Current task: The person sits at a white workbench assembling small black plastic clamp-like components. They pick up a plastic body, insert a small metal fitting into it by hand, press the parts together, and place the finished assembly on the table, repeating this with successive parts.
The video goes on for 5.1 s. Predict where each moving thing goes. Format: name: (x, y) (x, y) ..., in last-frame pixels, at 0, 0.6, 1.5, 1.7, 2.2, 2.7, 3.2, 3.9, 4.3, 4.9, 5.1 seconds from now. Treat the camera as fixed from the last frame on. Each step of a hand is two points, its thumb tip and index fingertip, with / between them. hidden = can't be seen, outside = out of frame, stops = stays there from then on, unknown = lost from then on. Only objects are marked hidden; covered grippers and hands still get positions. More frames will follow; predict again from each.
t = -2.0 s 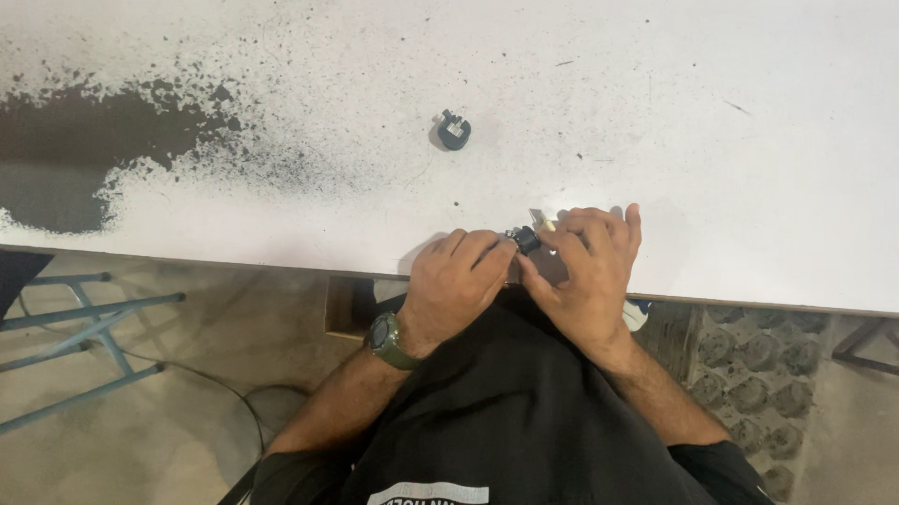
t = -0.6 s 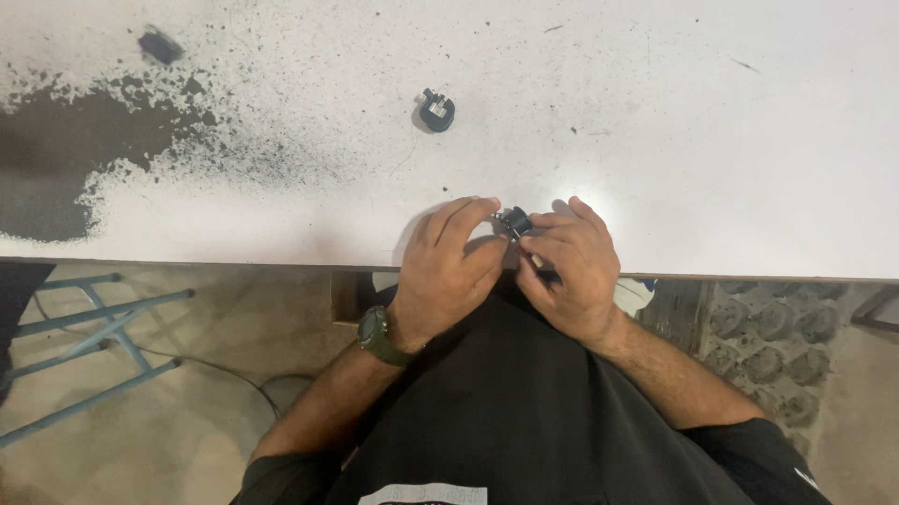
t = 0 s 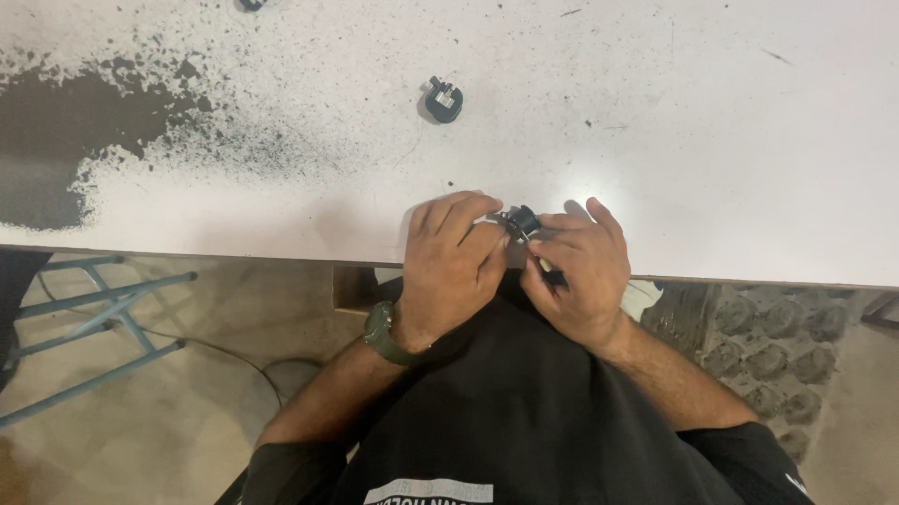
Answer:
small blade with taped handle: (542, 261) (534, 252) (576, 207) (544, 187) (540, 203) (538, 208) (541, 207) (537, 240) (539, 265) stops
left hand: (500, 237)/(500, 231) (499, 245)/(501, 239) (504, 244)/(492, 223) (495, 238)/(491, 202) (496, 242)/(499, 227) (497, 231)/(495, 227) (493, 242)/(486, 233) stops
right hand: (532, 254)/(539, 248) (531, 252)/(537, 254) (571, 232)/(562, 224) (518, 247)/(535, 202) (514, 247)/(531, 220) (518, 255)/(525, 227) (519, 254)/(529, 229) (531, 257)/(541, 247) (528, 262)/(537, 257) (525, 254)/(529, 252) (527, 256)/(531, 253)

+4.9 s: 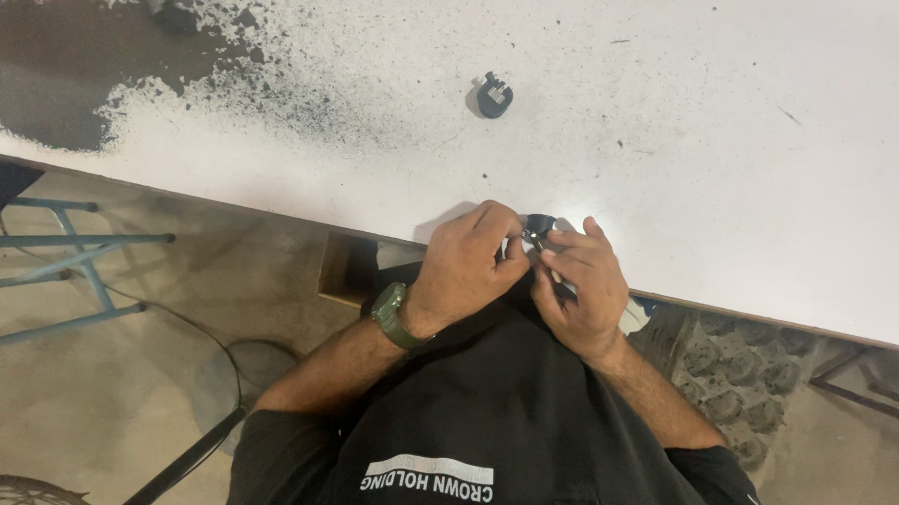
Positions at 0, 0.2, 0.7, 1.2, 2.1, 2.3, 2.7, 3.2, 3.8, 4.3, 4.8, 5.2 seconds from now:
small blade with taped handle: (551, 268) (552, 269) (551, 267) (661, 194) (574, 202) (567, 213) (578, 208) (562, 267) (557, 264) (563, 270) (560, 271) (585, 240)
black plastic bobbin: (538, 229) (539, 228) (539, 228) (654, 151) (755, 81) stops
black plastic bobbin: (493, 97) (493, 97) (493, 97) (493, 97) (539, 228) (539, 232) (547, 228) (549, 227) (547, 228) (549, 227) (547, 229) (543, 221)
left hand: (516, 241)/(509, 234) (518, 242)/(511, 232) (517, 239)/(510, 230) (473, 153)/(452, 112) (556, 244)/(541, 208) (528, 246)/(557, 219) (517, 247)/(526, 226) (530, 244)/(530, 231) (540, 252)/(539, 243) (529, 238)/(527, 231) (528, 239)/(529, 228) (518, 225)/(516, 205)
right hand: (539, 260)/(547, 257) (540, 263)/(548, 258) (540, 256)/(544, 252) (653, 200)/(665, 186) (545, 253)/(556, 212) (536, 252)/(558, 219) (541, 249)/(563, 218) (554, 262)/(565, 254) (549, 258)/(558, 253) (553, 262)/(560, 259) (550, 258)/(553, 257) (575, 257)/(572, 243)

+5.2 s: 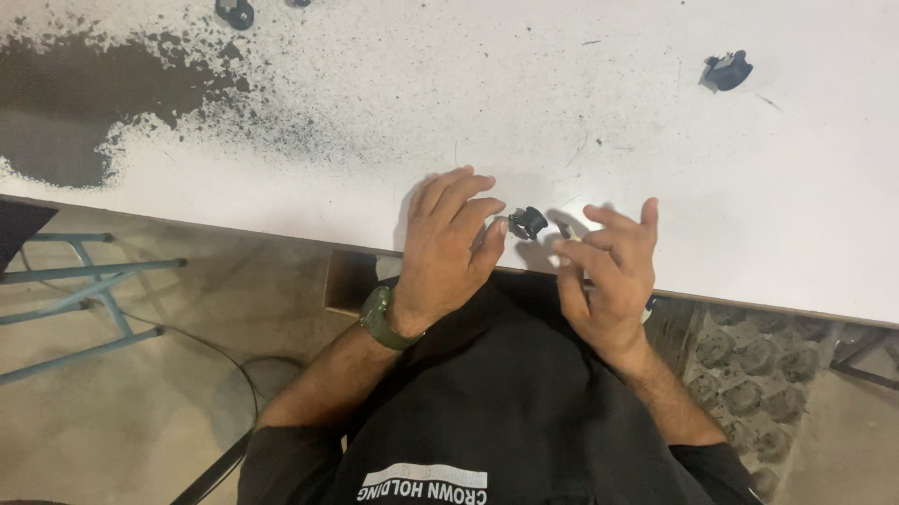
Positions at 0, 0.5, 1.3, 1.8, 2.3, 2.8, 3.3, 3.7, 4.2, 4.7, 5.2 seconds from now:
small blade with taped handle: (570, 238) (563, 213) (556, 219) (551, 223) (558, 214) (551, 272) (552, 271) (554, 271) (654, 183) (669, 189) (658, 193)
black plastic bobbin: (527, 223) (539, 229) (528, 234) (528, 240) (528, 231) (540, 237) (540, 234) (541, 232) (635, 156) (806, 67) (806, 67)
black plastic bobbin: (298, 1) (298, 1) (298, 1) (298, 1) (298, 1) (298, 1) (298, 1) (298, 1) (298, 1) outside (363, 21)
left hand: (503, 228)/(499, 209) (526, 230)/(519, 226) (500, 240)/(499, 233) (519, 231)/(515, 224) (505, 231)/(501, 227) (522, 246)/(511, 239) (522, 245)/(511, 236) (525, 242)/(513, 233) (463, 196)/(461, 198) outside (493, 142)/(518, 95)
right hand: (563, 256)/(557, 243) (533, 248)/(552, 226) (528, 254)/(544, 237) (525, 261)/(539, 235) (529, 253)/(549, 232) (537, 261)/(548, 258) (537, 257)/(539, 253) (539, 249)/(539, 249) (644, 184)/(659, 170) (669, 192)/(681, 183) (656, 198)/(669, 187)

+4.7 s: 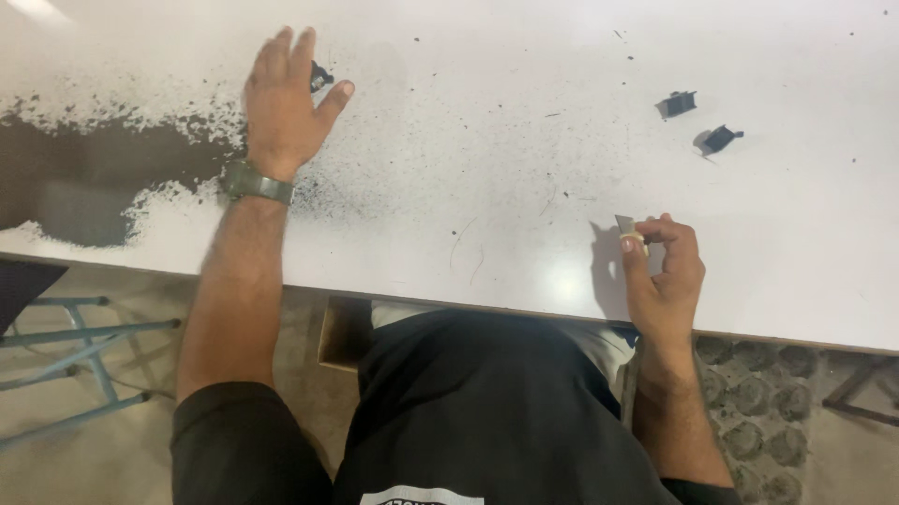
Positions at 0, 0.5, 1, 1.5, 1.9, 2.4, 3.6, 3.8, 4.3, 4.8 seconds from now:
small blade with taped handle: (631, 234) (623, 238) (625, 239) (602, 241) (543, 249) (554, 260) (557, 291) (547, 298) (545, 297) (548, 304)
black plastic bobbin: (317, 76) (361, 105) (408, 136) (457, 168) stops
left hand: (352, 83)/(309, 25) (475, 199)/(495, 159) (473, 207)/(483, 185) (507, 281)/(520, 256) (507, 285)/(520, 252) (513, 289)/(516, 273) stops
right hand: (631, 237)/(640, 228) (621, 243)/(631, 232) (630, 245)/(636, 236) (612, 260)/(597, 250) (521, 298)/(532, 259) (529, 291)/(549, 272) (557, 302)/(570, 290) (537, 303)/(553, 287) (540, 300)/(553, 288) (540, 301)/(545, 291)

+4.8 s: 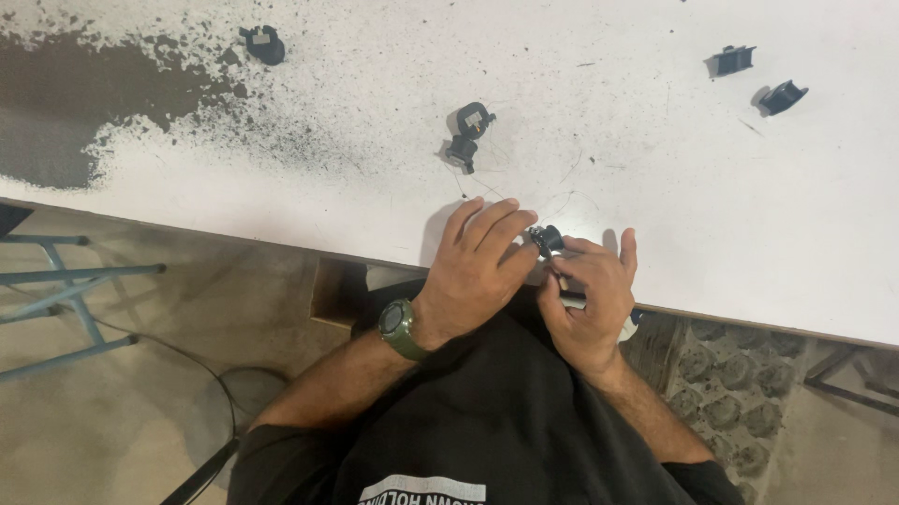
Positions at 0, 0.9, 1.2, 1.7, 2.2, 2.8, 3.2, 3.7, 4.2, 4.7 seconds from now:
small blade with taped handle: (559, 278) (557, 279) (556, 276) (554, 279) (555, 273) (565, 220) (564, 226) (560, 228) (565, 261) (555, 286)
left hand: (529, 259)/(532, 246) (529, 256)/(528, 248) (526, 258)/(529, 246) (518, 254)/(524, 241) (515, 252)/(517, 240) (531, 240)/(531, 232) (521, 255)/(524, 248) (516, 254)/(515, 245) (521, 257)/(512, 252) (524, 260)/(515, 256)
right hand: (550, 274)/(558, 265) (551, 275)/(555, 274) (553, 274)/(554, 271) (549, 272)/(551, 264) (548, 271)/(546, 261) (536, 257)/(554, 230) (533, 262)/(555, 240) (532, 271)/(547, 241) (557, 269)/(563, 263) (545, 282)/(548, 273)

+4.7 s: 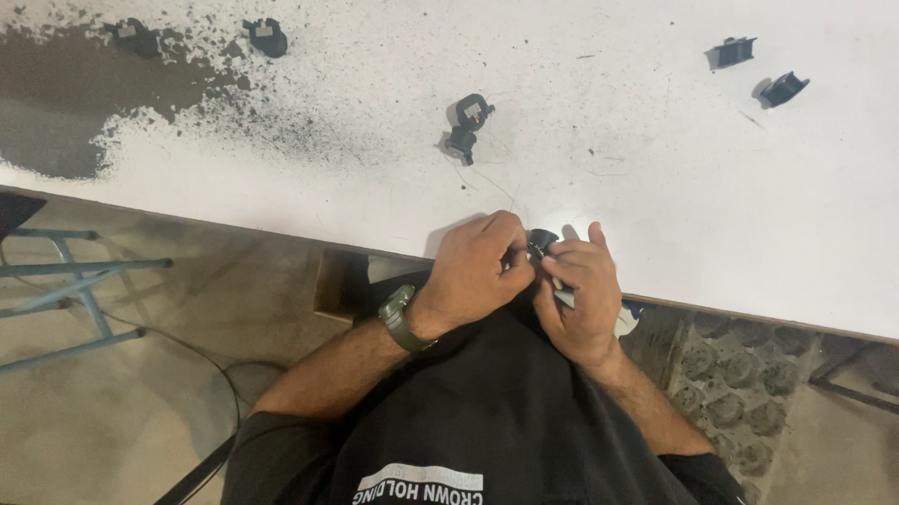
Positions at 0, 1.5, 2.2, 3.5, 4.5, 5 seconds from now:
small blade with taped handle: (553, 278) (595, 214) (563, 223) (546, 276) stops
black plastic bobbin: (541, 244) (707, 118) stops
black plastic bobbin: (461, 142) (532, 239) stops
left hand: (522, 252)/(513, 247) (525, 257)/(544, 231) (515, 252)/(518, 241) (518, 260)/(516, 249) (513, 247)/(509, 238) (522, 257)/(520, 246)
right hand: (544, 274)/(546, 265) (590, 242)/(576, 222) (528, 256)/(550, 238) (535, 269)/(544, 262) (542, 269)/(549, 267) (540, 267)/(545, 260)

